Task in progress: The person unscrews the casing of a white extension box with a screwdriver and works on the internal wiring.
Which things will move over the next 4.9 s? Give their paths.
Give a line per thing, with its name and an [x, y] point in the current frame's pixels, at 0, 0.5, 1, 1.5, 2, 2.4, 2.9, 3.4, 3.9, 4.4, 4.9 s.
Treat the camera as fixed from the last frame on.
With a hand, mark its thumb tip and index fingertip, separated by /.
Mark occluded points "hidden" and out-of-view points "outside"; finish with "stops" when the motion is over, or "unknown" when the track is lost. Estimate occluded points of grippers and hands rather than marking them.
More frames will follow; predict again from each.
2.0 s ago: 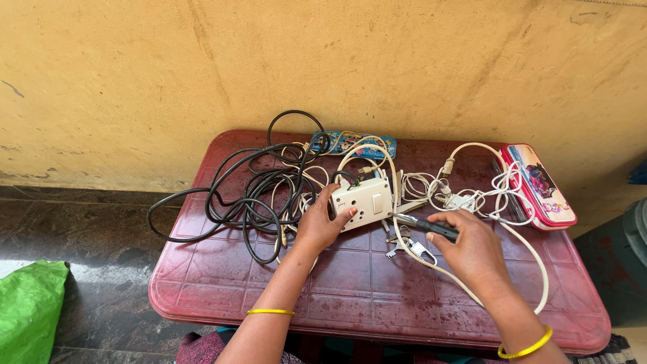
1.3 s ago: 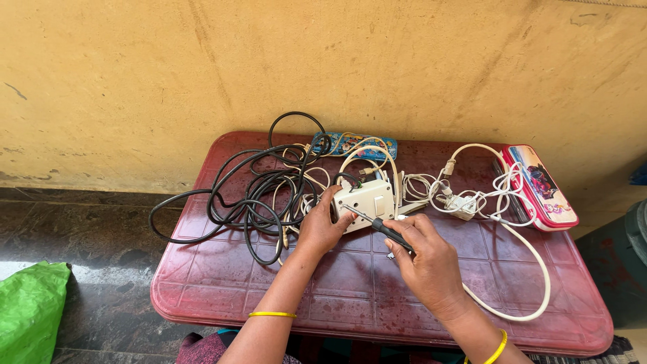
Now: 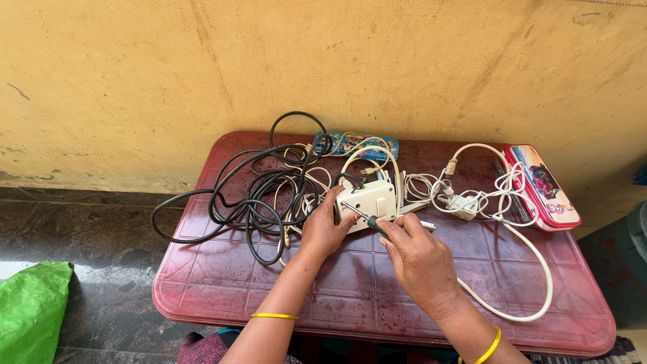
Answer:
black-handled screwdriver: [374, 223] [374, 224] [375, 226] [377, 229] [375, 222] [365, 226] [391, 218] [386, 217] [372, 230] [377, 234] [382, 216]
right hand: [382, 243]/[379, 222] [382, 242]/[380, 224] [378, 245]/[381, 225] [396, 230]/[384, 229] [393, 242]/[385, 223] [373, 249]/[371, 234] [406, 210]/[407, 228] [404, 224]/[397, 212] [381, 255]/[369, 241] [392, 231]/[384, 230] [401, 235]/[398, 224]

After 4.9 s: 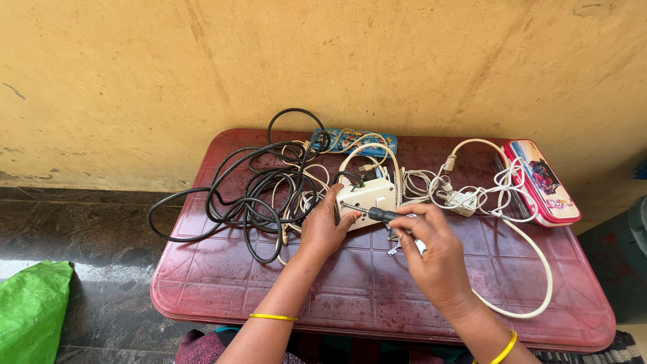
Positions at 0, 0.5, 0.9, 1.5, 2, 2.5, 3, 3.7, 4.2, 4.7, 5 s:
black-handled screwdriver: [378, 214] [373, 219] [373, 219] [372, 220] [371, 221] [370, 219] [372, 226] [367, 225] [373, 227] [370, 220] [369, 222]
right hand: [398, 234]/[394, 222] [390, 242]/[380, 225] [389, 244]/[379, 226] [388, 245]/[378, 228] [388, 246]/[377, 229] [385, 243]/[377, 226] [387, 237]/[385, 231] [376, 247]/[370, 227] [395, 228]/[381, 226] [383, 239]/[388, 220] [375, 239]/[389, 231]

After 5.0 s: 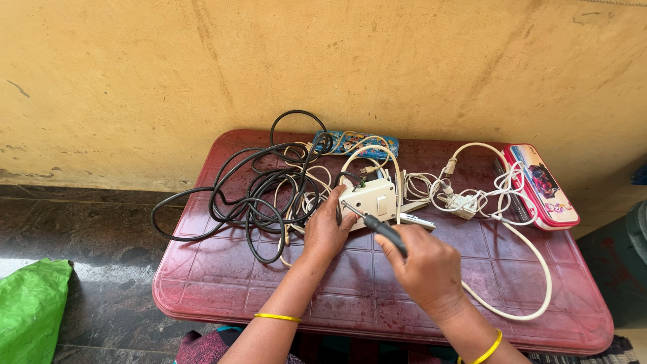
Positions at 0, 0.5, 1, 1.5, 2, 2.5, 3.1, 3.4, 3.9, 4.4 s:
black-handled screwdriver: [374, 223] [385, 221] [375, 223] [385, 214] [377, 226] [382, 218] [381, 219] [377, 225] [377, 224] [380, 230]
right hand: [379, 241]/[394, 232] [401, 232]/[399, 220] [387, 238]/[403, 235] [402, 229]/[403, 214] [394, 226]/[387, 235] [396, 232]/[404, 219] [394, 235]/[399, 220] [399, 229]/[393, 249] [385, 243]/[394, 227] [397, 233]/[386, 238]

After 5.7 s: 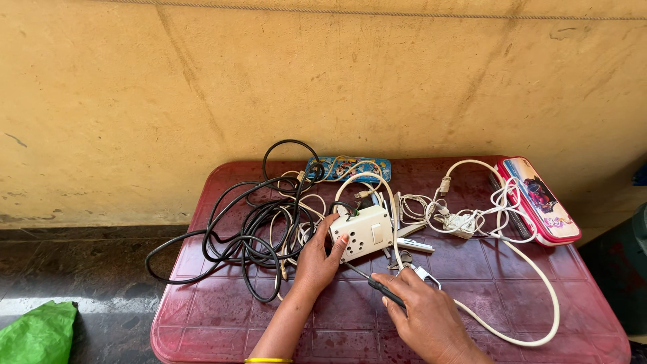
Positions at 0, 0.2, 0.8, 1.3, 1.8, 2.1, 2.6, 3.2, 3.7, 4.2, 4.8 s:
white extension box: [361, 234] [362, 234] [362, 234] [362, 234] [363, 255] [335, 222] [330, 218] [331, 223] stops
black-handled screwdriver: [376, 284] [375, 283] [373, 284] [378, 281] [374, 284] [396, 260] [394, 245] [364, 276] [355, 279] [361, 281] [365, 280]
left hand: [347, 235]/[336, 214] [349, 235]/[337, 214] [348, 235]/[336, 217] [349, 237]/[335, 217] [352, 238]/[347, 235] [311, 222]/[319, 214] [310, 220]/[310, 208] [311, 222]/[307, 210] [318, 226]/[308, 211] stops
right hand: [385, 302]/[372, 271] [384, 303]/[373, 271] [384, 305]/[373, 274] [387, 286]/[382, 275] [388, 285]/[375, 277] [407, 269]/[397, 254] [397, 260]/[397, 237] [371, 292]/[365, 264] [363, 296]/[356, 267] [370, 285]/[360, 273] [371, 290]/[369, 274]

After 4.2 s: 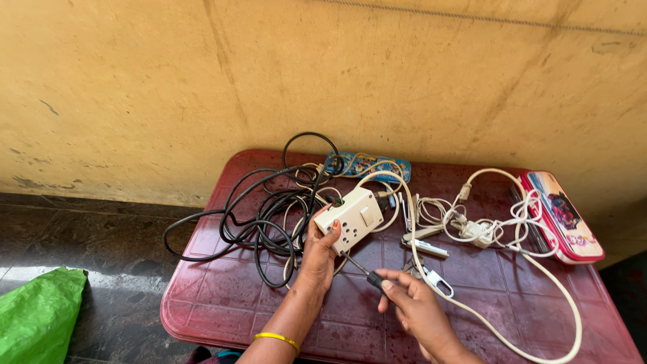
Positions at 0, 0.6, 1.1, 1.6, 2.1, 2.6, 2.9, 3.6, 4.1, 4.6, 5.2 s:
white extension box: [349, 219] [352, 220] [349, 208] [347, 202] [344, 202] [341, 196] [380, 219] [412, 225] [403, 232] [385, 237] [347, 225]
black-handled screwdriver: [375, 279] [380, 278] [386, 267] [381, 267] [379, 261] [439, 243] [424, 243] [473, 223] [467, 221] [438, 221] [415, 236]
left hand: [338, 222]/[331, 206] [341, 224]/[331, 207] [324, 211]/[325, 201] [325, 207]/[321, 191] [325, 207]/[319, 194] [302, 204]/[331, 189] [333, 219]/[371, 207] [381, 247]/[378, 258] [381, 248]/[376, 217] [376, 237]/[365, 218] [338, 215]/[332, 208]
right hand: [385, 284]/[374, 271] [386, 288]/[384, 273] [393, 285]/[396, 261] [400, 264]/[389, 264] [387, 280]/[388, 263] [421, 250]/[414, 256] [392, 255]/[396, 246] [457, 231]/[459, 220] [447, 234]/[447, 218] [420, 235]/[419, 218] [419, 253]/[419, 230]

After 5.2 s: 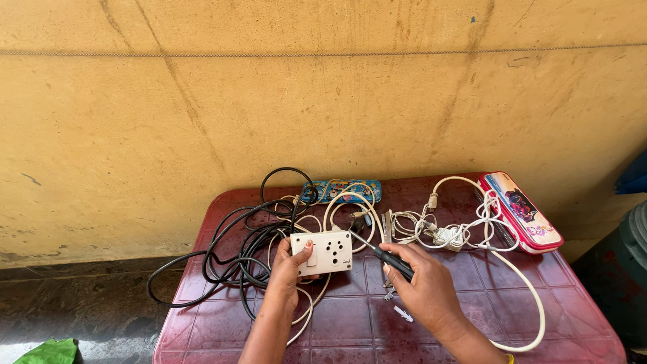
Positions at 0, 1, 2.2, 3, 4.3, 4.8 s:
black-handled screwdriver: [381, 255] [382, 251] [383, 247] [387, 246] [387, 253] [391, 246]
right hand: [387, 271]/[385, 248] [389, 264]/[393, 248] [394, 253]/[402, 242] [398, 255]/[402, 244] [397, 255]/[404, 256] [408, 245]/[410, 242]

